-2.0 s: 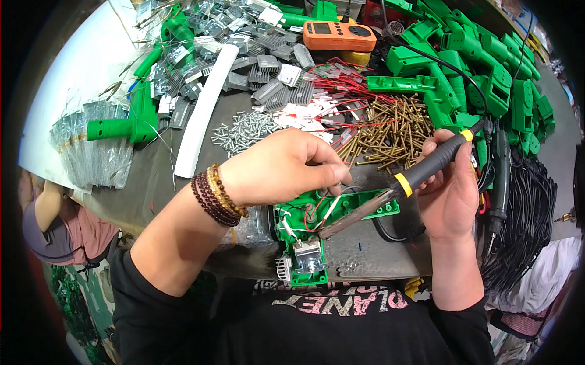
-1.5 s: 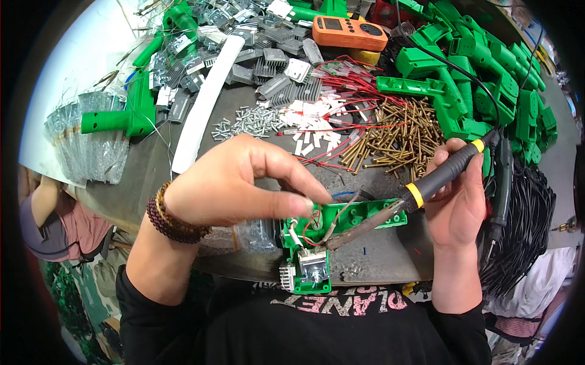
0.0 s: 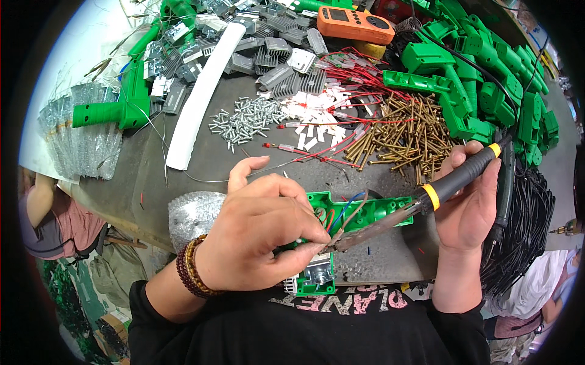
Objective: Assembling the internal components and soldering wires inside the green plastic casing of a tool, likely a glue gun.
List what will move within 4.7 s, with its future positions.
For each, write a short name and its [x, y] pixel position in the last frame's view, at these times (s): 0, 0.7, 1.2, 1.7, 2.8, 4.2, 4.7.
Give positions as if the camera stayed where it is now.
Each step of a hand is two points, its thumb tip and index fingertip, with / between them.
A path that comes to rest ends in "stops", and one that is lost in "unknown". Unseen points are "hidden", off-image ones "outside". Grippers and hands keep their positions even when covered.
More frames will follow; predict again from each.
black and yellow soldering iron: [444, 188] [435, 28] [427, 29] stops
green tool body with wiring and bubble-wrapped blade: [331, 219] [334, 219] [331, 218] [342, 220] [328, 218] [323, 220] [319, 220]
left hand: [307, 248]/[310, 247] [313, 248]/[314, 245] [310, 244]/[313, 245] [315, 246]/[319, 245] [308, 248]/[312, 248] [300, 261]/[301, 259] [283, 261]/[291, 254]
right hand: [500, 161]/[468, 142] [451, 48]/[451, 22] unknown

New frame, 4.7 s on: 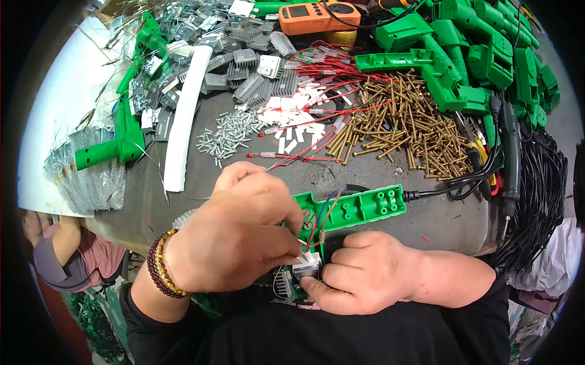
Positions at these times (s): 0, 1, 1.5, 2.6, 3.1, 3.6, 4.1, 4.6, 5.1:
green tool body with wiring and bubble-wrapped blade: [315, 217] [317, 218] [310, 220] [285, 226] [281, 221] [306, 220] [299, 221] [305, 217] [288, 223]
black power cord: [432, 193] [432, 193] [432, 193] [432, 193] [432, 193] [407, 206] [405, 209] [406, 206] [436, 205]
left hand: [280, 262]/[284, 255] [292, 261]/[283, 263] [291, 271]/[285, 254] [309, 283]/[295, 248] [310, 283]/[293, 248] [310, 281]/[302, 237] [300, 282]/[295, 235] [302, 279]/[299, 232] [310, 280]/[299, 240]
right hand: [318, 284]/[311, 281] [321, 287]/[314, 284] [324, 286]/[313, 281] [299, 216]/[294, 207] [300, 223]/[297, 204] [416, 204]/[411, 184] [414, 209]/[411, 200] [418, 214]/[413, 205] [307, 250]/[298, 218]

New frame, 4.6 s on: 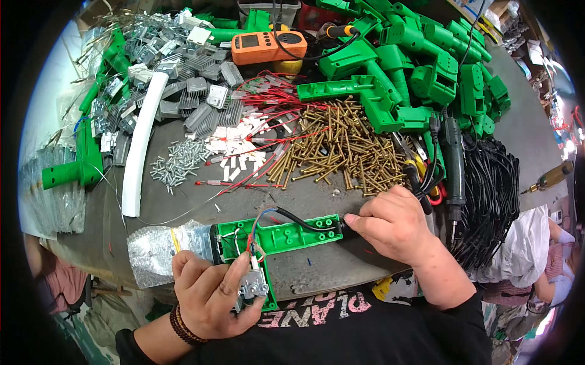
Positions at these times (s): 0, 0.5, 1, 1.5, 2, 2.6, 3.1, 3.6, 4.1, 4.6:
green tool body with wiring and bubble-wrapped blade: [251, 240] [236, 246] [242, 236] [252, 241] [251, 240] [250, 235] [262, 239] [256, 244] [261, 238] [262, 239]
green plastic casing cover half: hidden hidden hidden hidden hidden hidden hidden [366, 13] [432, 117] [379, 233]
black power cord: [345, 224] [372, 220] stops
left hand: [256, 298]/[246, 254] [263, 299]/[247, 261] [263, 298]/[248, 263] [267, 300]/[254, 267] [267, 302]/[254, 272] [267, 302]/[255, 267] [265, 299]/[251, 263] [265, 301]/[253, 269] [266, 301]/[253, 267] [266, 293]/[257, 257]
right hand: [360, 230]/[353, 222] [256, 270]/[244, 241] [263, 248]/[252, 235] [273, 248]/[271, 237] [272, 247]/[271, 240] [267, 241]/[271, 239] [378, 43]/[377, 37] [362, 41]/[373, 28] [409, 127]/[392, 108] [326, 235]/[335, 197]

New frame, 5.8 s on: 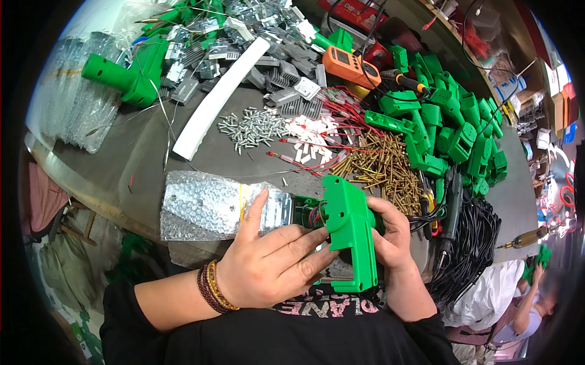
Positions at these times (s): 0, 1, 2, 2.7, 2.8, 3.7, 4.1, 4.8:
green tool body with wiring and bubble-wrapped blade: [313, 215] [291, 245] [291, 251] [268, 231] [267, 227] [266, 231] [269, 229] [270, 250]
green plastic casing cover half: [352, 224] [326, 232] [328, 223] [291, 218] [291, 217] [287, 222] [290, 236] [299, 255]
left hand: [311, 275]/[324, 252] [270, 276]/[322, 227] [278, 263]/[318, 228] [299, 205]/[298, 190] [295, 204]/[293, 191] [292, 210]/[293, 188] [293, 242]/[297, 200] [291, 270]/[308, 214]
right hand: [359, 231]/[361, 200] [340, 239]/[346, 211] [304, 282]/[292, 281] [415, 221]/[376, 247] [432, 214]/[382, 259] [322, 202]/[333, 206] [326, 247]/[330, 214] [330, 267]/[334, 231]

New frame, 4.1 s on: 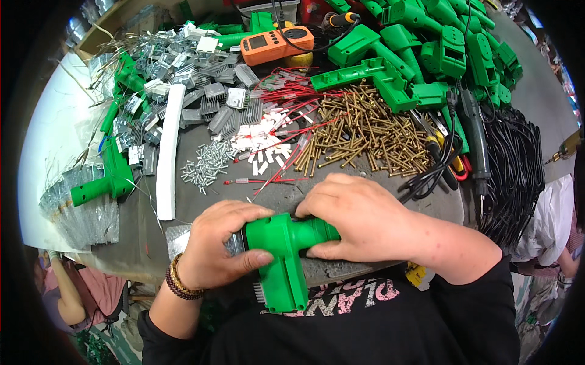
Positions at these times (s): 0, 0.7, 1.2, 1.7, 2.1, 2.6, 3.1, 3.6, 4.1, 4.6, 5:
green tool body with wiring and bubble-wrapped blade: [253, 249] [257, 269] [267, 270] [268, 269] [270, 263] [258, 247] [264, 244] [264, 244] [260, 250] [286, 262] [282, 265]
green plastic casing cover half: [281, 246] [291, 264] [298, 262] [302, 264] [295, 259] [281, 245] [283, 240] [283, 240] [280, 244] [303, 262] [300, 263]
long brass screw: hidden hidden hidden hidden hidden hidden hidden [380, 237] [303, 245] stops
long brass screw: hidden hidden hidden hidden hidden hidden hidden [289, 168] [283, 206] [285, 210] [286, 214]
left hand: [273, 257]/[266, 214] [272, 287]/[268, 230] [278, 271]/[266, 231] [277, 273]/[255, 238] [270, 263]/[260, 213] [259, 249]/[256, 203] [330, 167]/[321, 157] [280, 170]/[280, 160] [288, 202]/[284, 193] [321, 217]/[334, 194] [312, 217]/[314, 202]
right hand: [317, 247]/[306, 215] [321, 270]/[312, 233] [330, 251]/[316, 228] [331, 256]/[317, 225] [308, 237]/[333, 227] [325, 193]/[344, 189] [405, 129]/[413, 126] [402, 231]/[403, 223] [334, 256]/[324, 244] [330, 254]/[311, 245] [324, 176]/[325, 168]

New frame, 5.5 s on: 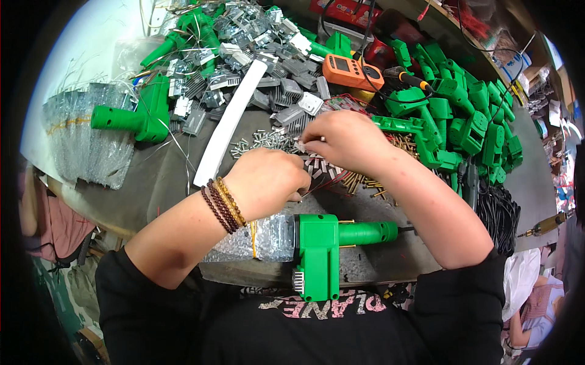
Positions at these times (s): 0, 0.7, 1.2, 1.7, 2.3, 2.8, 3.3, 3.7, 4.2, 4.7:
green tool body with wiring and bubble-wrapped blade: [307, 239] [307, 239] [307, 239] [305, 238] [305, 238] [305, 238] [305, 238] [305, 238] [317, 262] [317, 278]
green plastic casing cover half: [324, 241] [324, 241] [325, 240] [324, 241] [324, 241] [324, 241] [324, 241] [324, 241] [317, 264] [320, 277]
small silver screw: hidden hidden hidden hidden [292, 180] [326, 216] [318, 217] [318, 217] hidden hidden
left hand: [295, 199]/[296, 190] [281, 167]/[285, 161] [306, 301]/[319, 294] [267, 227]/[271, 206] [290, 190]/[294, 182] [320, 216]/[316, 212] [274, 162]/[275, 157] [261, 150]/[268, 145] [377, 222]/[375, 217] [361, 250]/[370, 224]
right hand: [311, 148]/[309, 142] [336, 195]/[328, 185] [355, 299]/[341, 292] [306, 158]/[308, 152] [331, 161]/[329, 140] unknown

